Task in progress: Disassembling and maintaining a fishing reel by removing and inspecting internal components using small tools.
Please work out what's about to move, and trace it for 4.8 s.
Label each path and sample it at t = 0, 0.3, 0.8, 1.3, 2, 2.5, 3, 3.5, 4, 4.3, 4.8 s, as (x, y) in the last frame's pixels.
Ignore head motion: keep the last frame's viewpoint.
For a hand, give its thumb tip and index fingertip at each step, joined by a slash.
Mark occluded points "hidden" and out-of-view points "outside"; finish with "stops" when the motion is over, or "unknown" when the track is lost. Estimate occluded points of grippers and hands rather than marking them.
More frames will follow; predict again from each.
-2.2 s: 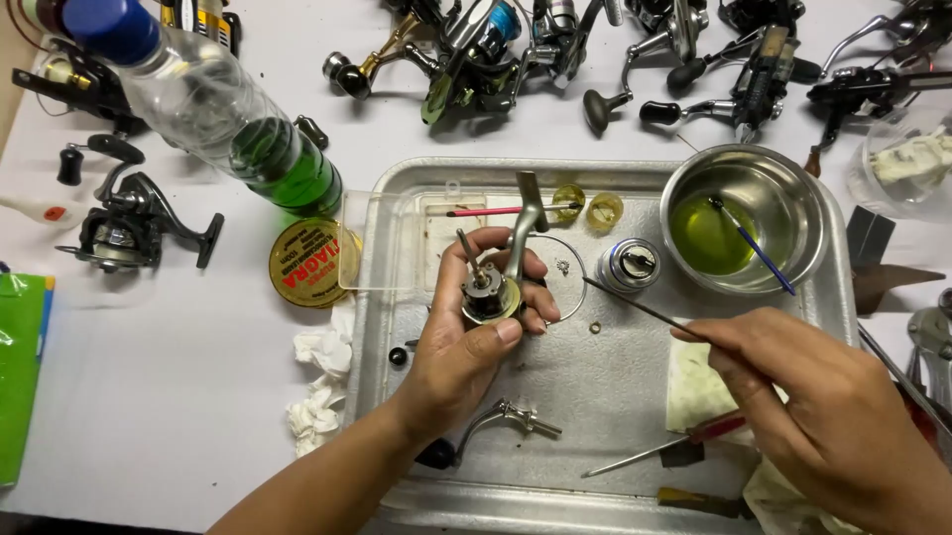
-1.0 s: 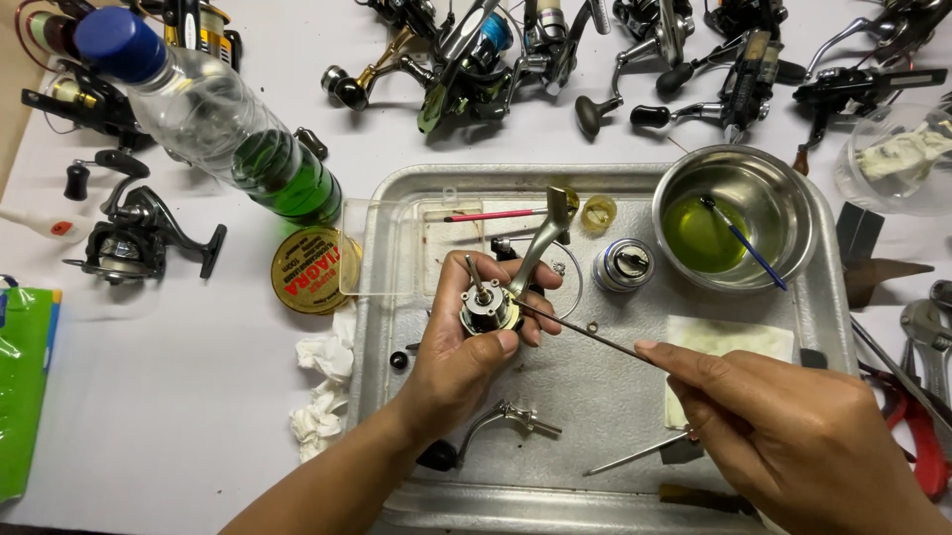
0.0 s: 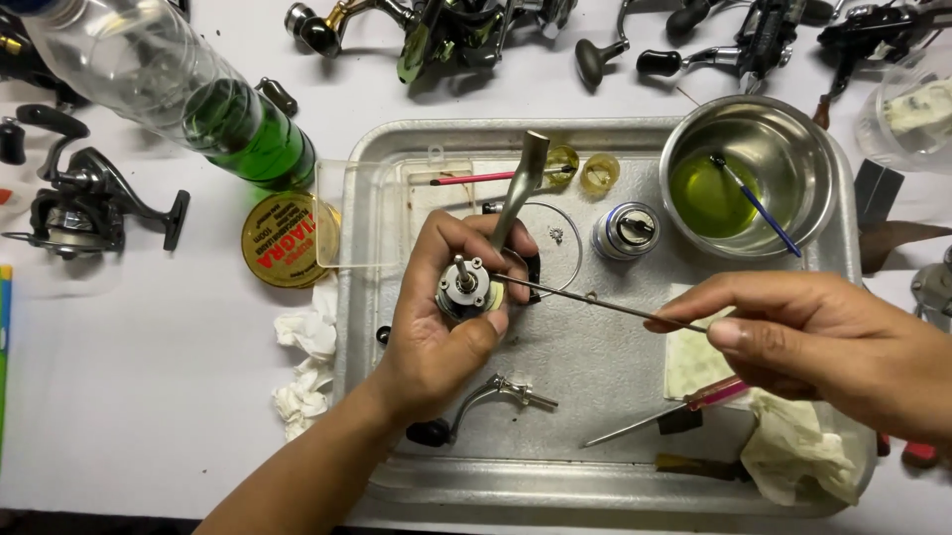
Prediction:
long thin screwdriver: (640, 314) (640, 300) (649, 286) (655, 287) (658, 281) (660, 287) (663, 294) stops
left hand: (497, 316)/(491, 273) (498, 306)/(490, 268) (500, 304)/(488, 262) (498, 299)/(490, 263) (501, 302)/(493, 263) (506, 309)/(495, 266) (515, 312)/(503, 268) stops
right hand: (716, 329)/(648, 328) (748, 323)/(677, 282) (710, 313)/(717, 283) (710, 314)/(752, 291) (727, 311)/(750, 277) (737, 308)/(742, 298) (743, 316)/(745, 305) (738, 314)/(754, 300) (726, 317)/(785, 306) (735, 321)/(761, 303) (731, 319)/(787, 311)

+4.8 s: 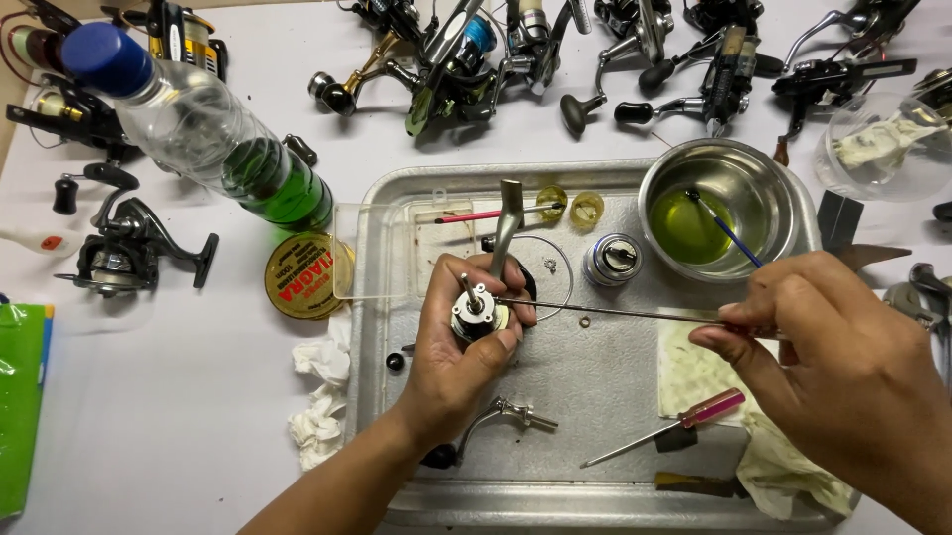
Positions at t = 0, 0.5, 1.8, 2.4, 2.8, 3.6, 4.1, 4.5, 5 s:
fishing reel body: (480, 308) (481, 309) (482, 310) (483, 312) (485, 319) (447, 304) (372, 296) stops
long thin screwdriver: (647, 315) (647, 318) (647, 326) (653, 335) (674, 331) (704, 295) (634, 328) (650, 396) (649, 407)
left hand: (511, 333)/(499, 297) (509, 334)/(501, 298) (511, 335)/(502, 301) (510, 340)/(504, 305) (511, 346)/(505, 311) (468, 335)/(451, 282) (397, 324)/(358, 270) (402, 324)/(362, 269) (408, 317)/(366, 268)
right hand: (702, 334)/(751, 325) (688, 325)/(700, 321) (706, 346)/(707, 330) (703, 351)/(715, 341) (742, 344)/(741, 347) (784, 331)/(765, 315) (648, 344)/(643, 370) (703, 398)/(683, 378) (559, 358)/(553, 232)

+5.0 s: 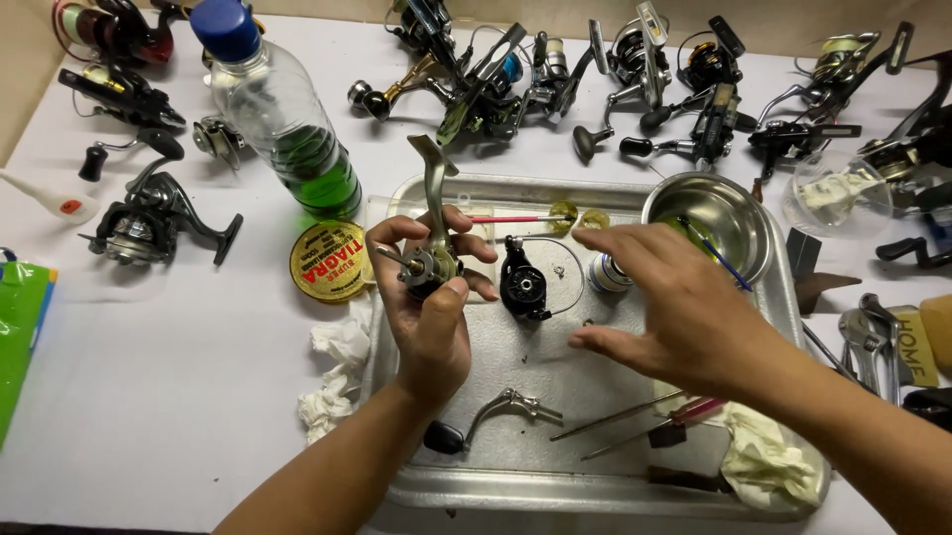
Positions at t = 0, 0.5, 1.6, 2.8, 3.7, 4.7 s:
fishing reel body: (431, 262) (435, 261) (443, 260) (471, 265) (482, 270) (489, 286)
long thin screwdriver: (643, 406) (643, 406) (643, 406) (643, 406) (655, 391) (646, 345)
short pink-handled screwdriver: (659, 427) (659, 427) (659, 427) (679, 415) (665, 427) (665, 427)
black reel rotor with bail wire: (524, 285) (527, 290) (532, 285) (548, 303) stops
left hand: (456, 287)/(424, 239) (465, 281)/(433, 242) (462, 282)/(439, 237) (479, 294)/(476, 228) (489, 298)/(490, 229) (505, 319)/(523, 226)
right hand: (575, 346)/(577, 231) (546, 350)/(511, 251) (548, 330)/(524, 231) (724, 433)/(710, 402) (702, 392)/(694, 370) (716, 382)/(678, 371)

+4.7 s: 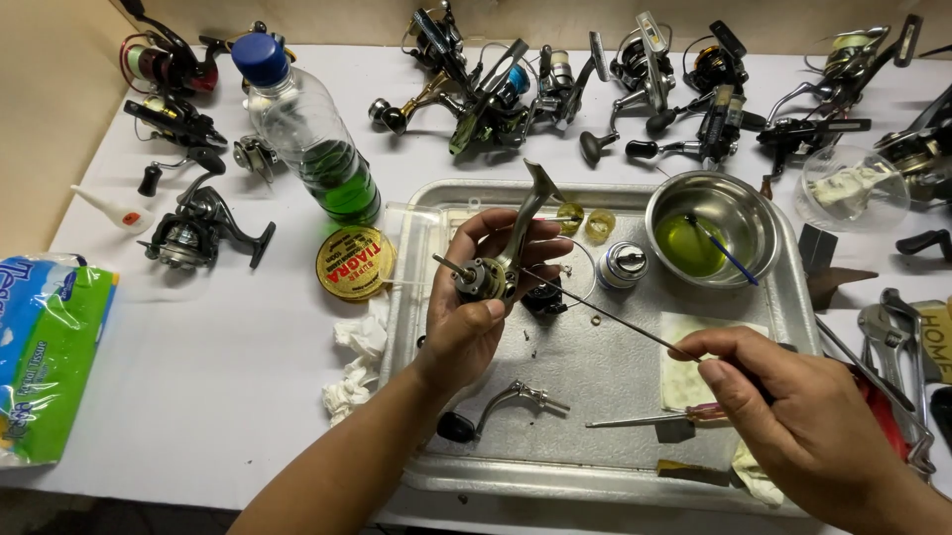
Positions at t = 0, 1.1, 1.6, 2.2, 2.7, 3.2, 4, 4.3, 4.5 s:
fishing reel body: (488, 275) (503, 284) (500, 284) (504, 285) (502, 285) (504, 286) (510, 288) (504, 283) (501, 282)
long thin screwdriver: (647, 336) (672, 328) (666, 316) (669, 309) (666, 314) (669, 311) (670, 304) stops
left hand: (502, 303)/(520, 220) (526, 309)/(531, 233) (522, 308)/(524, 231) (525, 313)/(524, 231) (523, 313)/(521, 231) (525, 315)/(523, 230) (532, 315)/(529, 232) (524, 309)/(522, 228) (520, 309)/(522, 227)
right hand: (715, 370)/(680, 361) (713, 359)/(731, 355) (704, 338)/(721, 343) (705, 324)/(752, 334) (706, 330)/(758, 342) (707, 334)/(759, 319) (700, 311)/(717, 311) (690, 307)/(698, 311) (686, 300)/(698, 305)

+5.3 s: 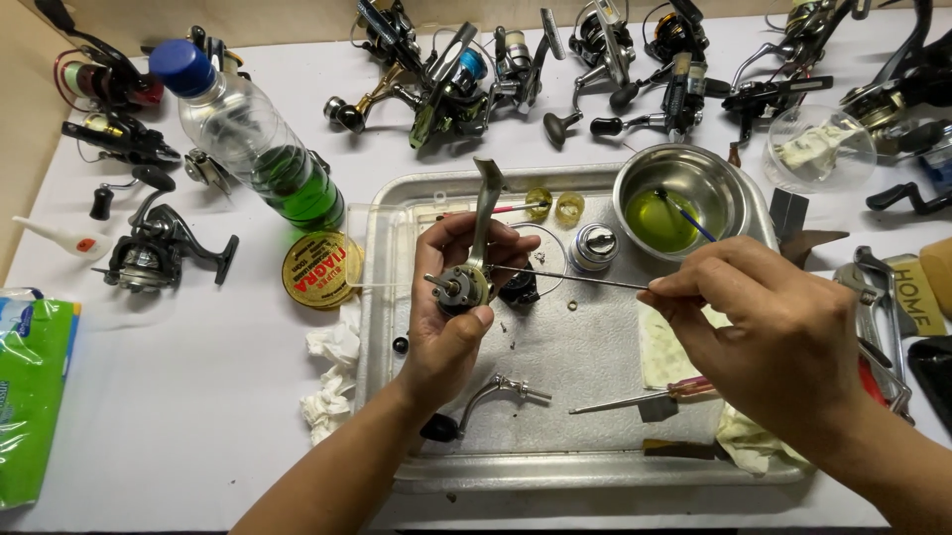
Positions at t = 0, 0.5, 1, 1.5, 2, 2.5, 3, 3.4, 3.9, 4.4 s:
fishing reel body: (464, 281) (467, 283) (468, 283) (482, 295) (483, 294) (485, 296) (458, 271) (449, 265) (456, 264) (463, 269)
long thin screwdriver: (632, 287) (630, 294) (628, 279) (549, 235) (552, 234) (559, 228) (622, 218) (642, 309) (617, 336) (613, 337)
left hand: (488, 306)/(481, 224) (490, 308)/(486, 225) (489, 310)/(478, 221) (510, 332)/(484, 221) (506, 323)/(485, 224) (512, 326)/(494, 223) (478, 297)/(466, 216) (400, 255)/(466, 217) (434, 284)/(469, 219) (452, 295)/(482, 225)
right hand: (652, 283)/(664, 291) (640, 292)/(667, 303) (649, 312)/(642, 309) (514, 270)/(510, 284) (501, 271)/(512, 277) (503, 279)/(513, 266) (614, 266)/(570, 274) (691, 360)/(656, 312) (677, 366)/(645, 329) (667, 371)/(635, 331)

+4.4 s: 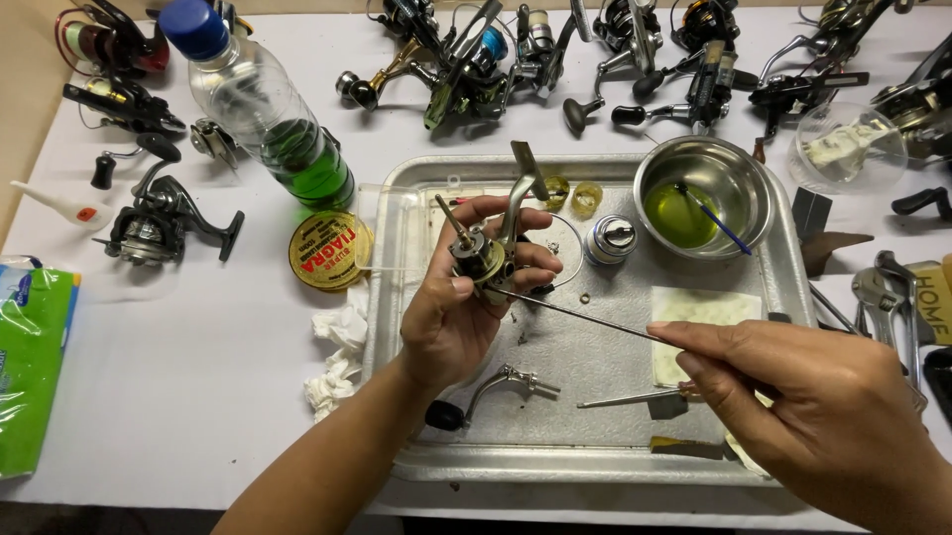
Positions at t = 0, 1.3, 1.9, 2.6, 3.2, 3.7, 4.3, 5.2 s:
fishing reel body: (485, 256) (504, 270) (500, 260) (493, 262) (498, 270) (493, 263) stops
long thin screwdriver: (637, 333) (663, 327) (664, 316) (663, 326) (666, 326) (668, 311) (664, 303) (659, 293)
left hand: (473, 282)/(505, 211) (504, 313)/(523, 226) (504, 301)/(514, 227) (495, 301)/(502, 223) (498, 317)/(499, 229) (497, 301)/(490, 225) stops
right hand: (692, 370)/(661, 328) (712, 342)/(696, 352) (700, 340)/(674, 296) (720, 340)/(707, 340) (722, 335)/(717, 360) (717, 325)/(725, 319) (704, 313)/(753, 304) (693, 298)/(746, 298)

